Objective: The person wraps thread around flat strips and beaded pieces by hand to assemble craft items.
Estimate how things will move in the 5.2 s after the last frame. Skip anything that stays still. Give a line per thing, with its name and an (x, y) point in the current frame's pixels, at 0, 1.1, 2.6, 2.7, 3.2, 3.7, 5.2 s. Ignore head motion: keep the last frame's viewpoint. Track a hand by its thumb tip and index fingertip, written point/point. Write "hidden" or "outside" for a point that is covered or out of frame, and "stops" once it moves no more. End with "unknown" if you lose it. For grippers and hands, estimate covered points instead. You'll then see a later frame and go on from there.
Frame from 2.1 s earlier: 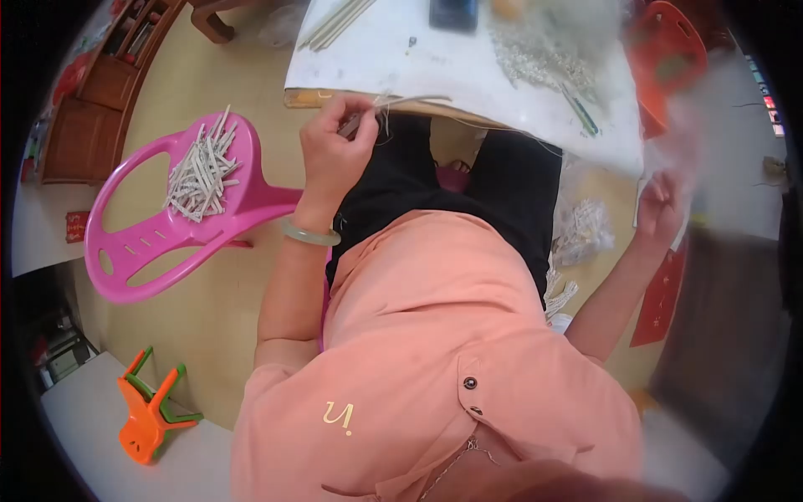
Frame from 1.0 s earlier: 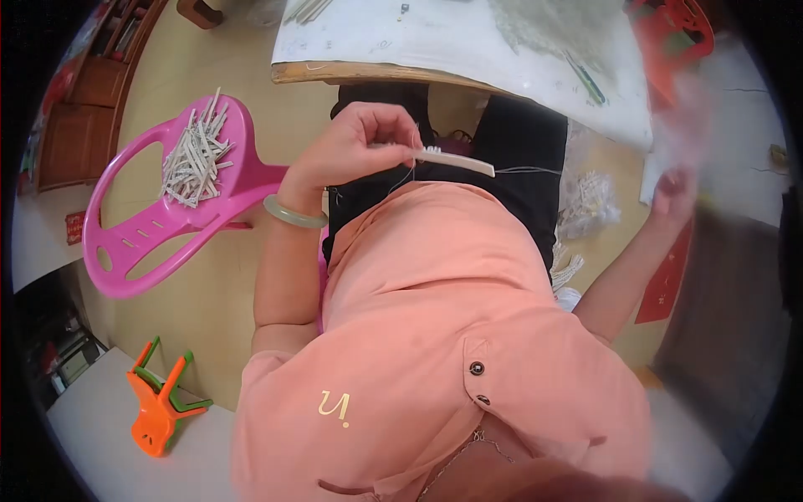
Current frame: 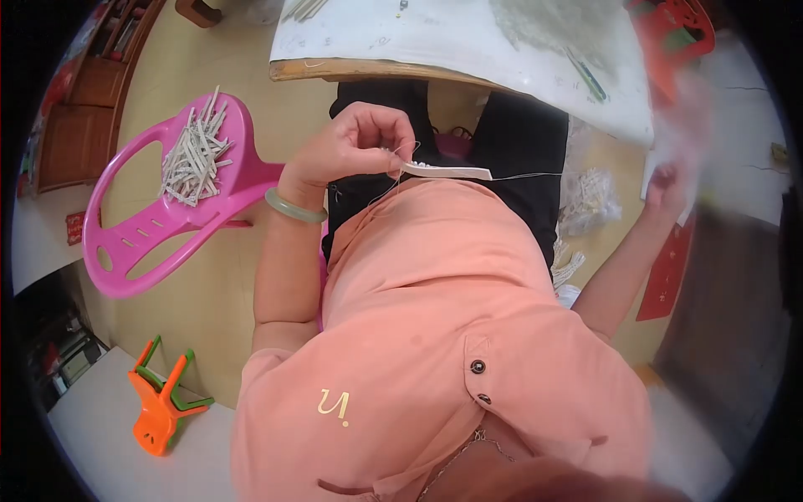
flat beige strip with beaded trim: (434, 171) (432, 169) (446, 159) (446, 147) (448, 124) stops
thin white thread: (527, 176) (526, 179) (474, 126) (470, 122) (465, 112) (464, 109) hidden
left hand: (396, 165)/(402, 160) (401, 161)/(407, 159) (420, 152)/(421, 147) (417, 147)/(419, 139) (418, 131)/(423, 121) stops
right hand: (685, 160)/(680, 157) (674, 156)/(669, 150) (526, 94)/(512, 114) (514, 102)/(504, 121) (509, 111)/(499, 127) (498, 117)/(491, 132) unknown

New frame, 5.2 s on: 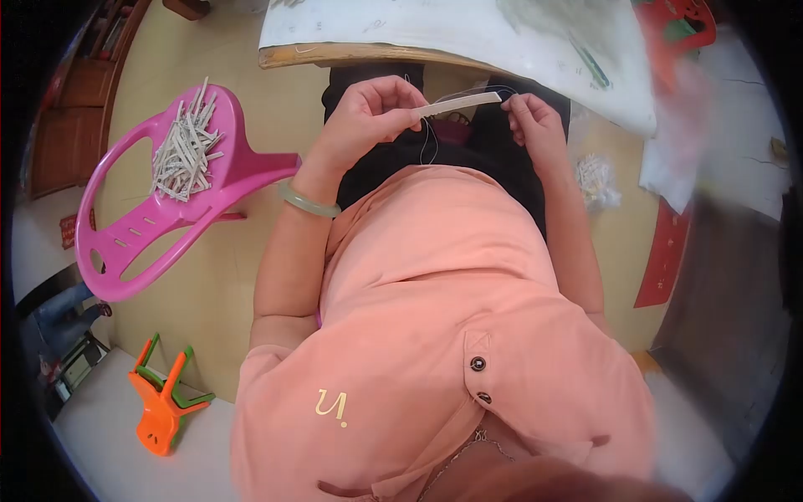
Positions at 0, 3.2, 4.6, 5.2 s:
flat beige strip with beaded trim: (445, 105) (444, 111) (462, 93) (470, 97)
thin white thread: hidden (477, 94) (473, 123) hidden
left hand: (419, 115)/(423, 107) (422, 117)/(427, 111) (452, 107)/(453, 100) (456, 114)/(459, 106)

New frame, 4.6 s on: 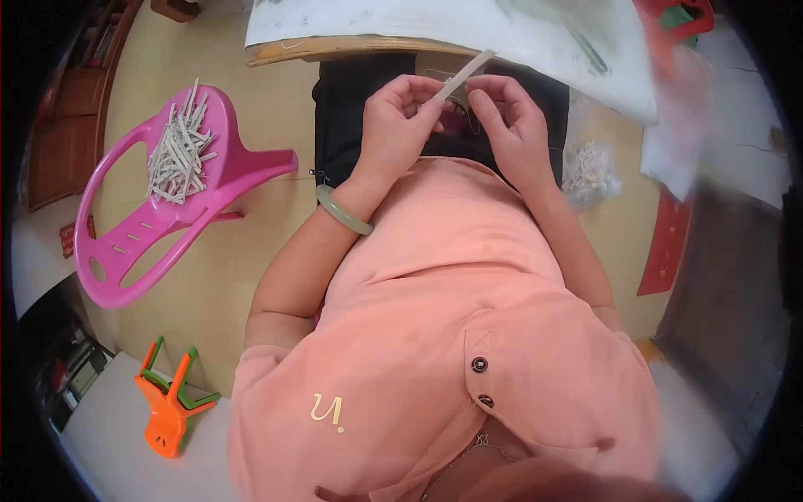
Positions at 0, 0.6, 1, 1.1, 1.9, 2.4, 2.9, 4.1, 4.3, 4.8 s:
flat beige strip with beaded trim: (454, 82) (462, 86) (464, 91) (464, 92) (451, 88) (451, 88) (445, 83) (434, 75) (437, 78) (435, 72)
thin white thread: (467, 113) hidden hidden hidden hidden hidden (433, 114) (433, 113) (431, 116) (441, 122)
left hand: (445, 97)/(445, 89) (448, 104)/(451, 96) (441, 107)/(448, 102) (442, 107)/(448, 102) (432, 106)/(437, 97) (433, 102)/(432, 88) (419, 96)/(415, 81) (414, 91)/(406, 64) stops
right hand: (467, 103)/(472, 87) (459, 104)/(472, 100) (457, 112)/(466, 107) (456, 113)/(467, 108) (455, 110)/(467, 100) (459, 107)/(462, 100) (448, 129)/(451, 126) (441, 137)/(441, 134) (438, 157)/(439, 153) (477, 87)/(477, 79)

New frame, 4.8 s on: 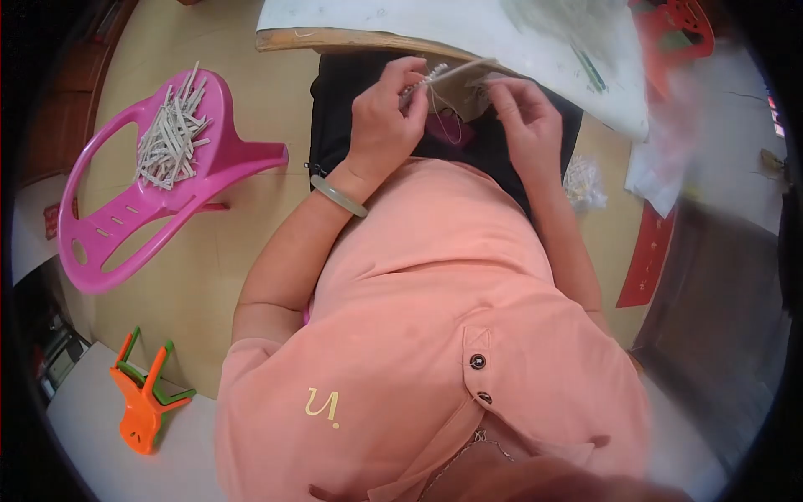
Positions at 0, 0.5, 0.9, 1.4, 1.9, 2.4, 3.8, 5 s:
flat beige strip with beaded trim: (448, 74) (461, 78) (464, 89) (468, 89) (469, 94) (397, 50) (441, 67) (416, 62)
thin white thread: (449, 123) (447, 121) (453, 137) (452, 121) (453, 117) (420, 100) (460, 139) (474, 100)
left hand: (421, 87)/(418, 63) (430, 94)/(433, 70) (434, 100)/(439, 78) (437, 103)/(446, 82) (439, 107)/(450, 88) (370, 66)/(367, 49) (413, 83)/(413, 61) (392, 75)/(391, 57)
right hand: (487, 92)/(487, 85) (456, 106)/(452, 113) (455, 109)/(449, 114) (460, 101)/(453, 102) (454, 110)/(449, 112) (465, 143)/(462, 147) (436, 86)/(432, 85) (566, 118)/(551, 127)

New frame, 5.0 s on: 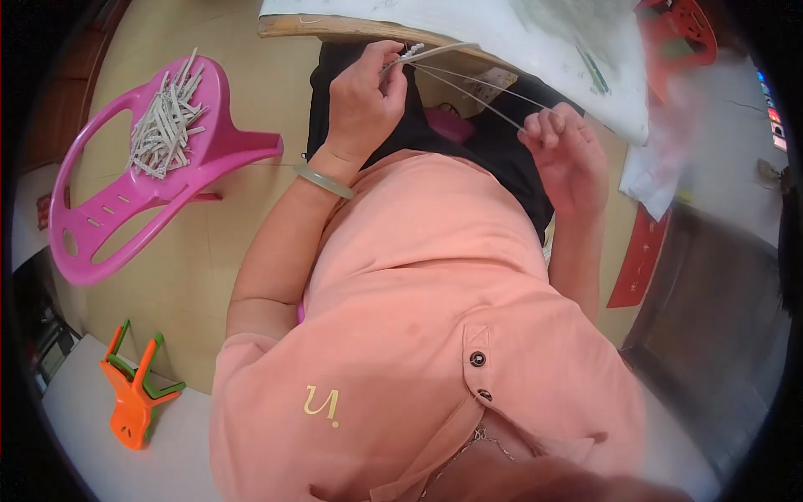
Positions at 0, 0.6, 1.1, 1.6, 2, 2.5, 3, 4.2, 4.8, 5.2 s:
flat beige strip with beaded trim: (424, 54) (409, 54) (405, 52) (407, 53) (416, 58) (478, 110) (483, 128) (461, 113) (480, 123) (476, 131)
thin white thread: (483, 95) (458, 104) (464, 103) (453, 78) (460, 81) (493, 151) (496, 156) (533, 117) (496, 118) (492, 119)
left hand: (399, 66)/(399, 48) (390, 66)/(387, 53) (383, 64)/(380, 52) (384, 65)/(382, 53) (395, 69)/(393, 56) (441, 101)/(452, 88) (448, 119)/(462, 105) (431, 110)/(441, 94) (448, 118)/(463, 103) (447, 125)/(462, 113)
right hand: (575, 118)/(560, 127) (551, 119)/(514, 88) (556, 126)/(522, 84) (564, 119)/(541, 74) (539, 112)/(533, 84) (513, 91)/(497, 62) (538, 86)/(527, 104) (669, 132)/(661, 130) (515, 116)/(509, 106) (522, 104)/(521, 103)

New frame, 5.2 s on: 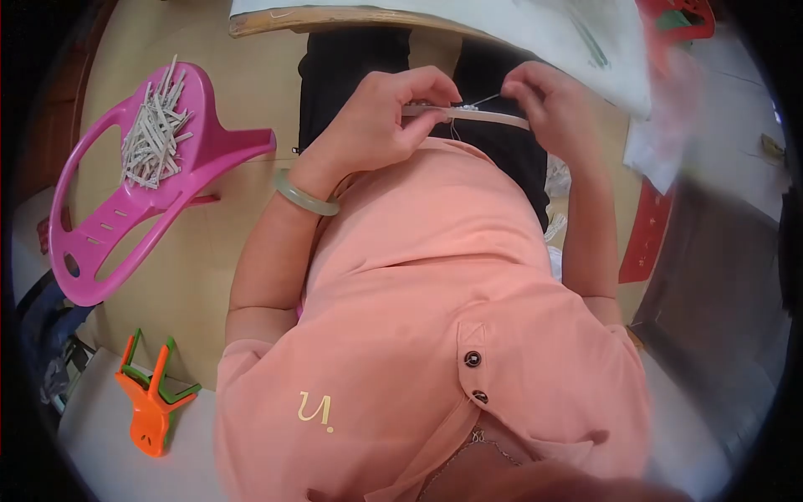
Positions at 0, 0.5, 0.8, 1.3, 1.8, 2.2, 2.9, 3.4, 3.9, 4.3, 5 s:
flat beige strip with beaded trim: (467, 114) (456, 94) (469, 77) (467, 75) (465, 79) (474, 76) (477, 82) (468, 69) (469, 77) (458, 70) (441, 82)
thin white thread: (484, 99) (487, 78) (460, 97) (463, 90) (457, 102) (490, 58) (527, 89) (549, 111) (542, 110) stops
left hand: (434, 110)/(450, 95) (427, 97)/(435, 81) (443, 93)/(445, 75) (442, 89)/(442, 73) (443, 90)/(444, 76) (444, 91)/(449, 78) (447, 99)/(454, 86) (440, 89)/(442, 75) (442, 90)/(444, 75) (434, 85)/(434, 69) (426, 83)/(426, 69)
right hand: (516, 81)/(515, 80) (570, 72)/(575, 69) (463, 107)/(470, 98) (471, 97)/(471, 89) (465, 116)/(463, 115) (460, 90)/(454, 90) (459, 98)/(450, 97) (459, 91)/(458, 93) (450, 95)/(451, 93) (457, 86)/(458, 85) (444, 110)/(452, 112)

